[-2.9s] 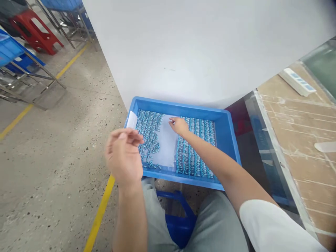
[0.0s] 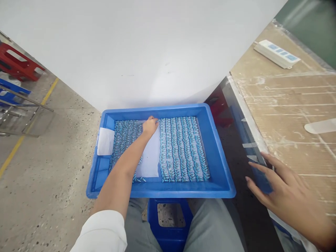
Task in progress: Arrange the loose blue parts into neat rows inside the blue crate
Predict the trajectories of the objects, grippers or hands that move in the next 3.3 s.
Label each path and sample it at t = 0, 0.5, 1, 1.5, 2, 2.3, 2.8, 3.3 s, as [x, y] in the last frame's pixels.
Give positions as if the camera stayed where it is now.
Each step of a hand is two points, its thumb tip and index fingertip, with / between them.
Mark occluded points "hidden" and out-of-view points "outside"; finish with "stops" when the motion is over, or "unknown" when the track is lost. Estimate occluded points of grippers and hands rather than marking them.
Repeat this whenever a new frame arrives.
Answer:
small blue part: hidden hidden [140, 125] [147, 124] [154, 123] [155, 122] stops
left hand: [157, 122]/[158, 121] [153, 121]/[153, 117] [140, 126]/[140, 124] [146, 125]/[146, 123] [153, 125]/[153, 123] [154, 124]/[154, 123] [152, 122]/[151, 120] [147, 127]/[147, 124]
right hand: [251, 177]/[250, 163] [249, 175]/[250, 167] [248, 175]/[249, 168] stops

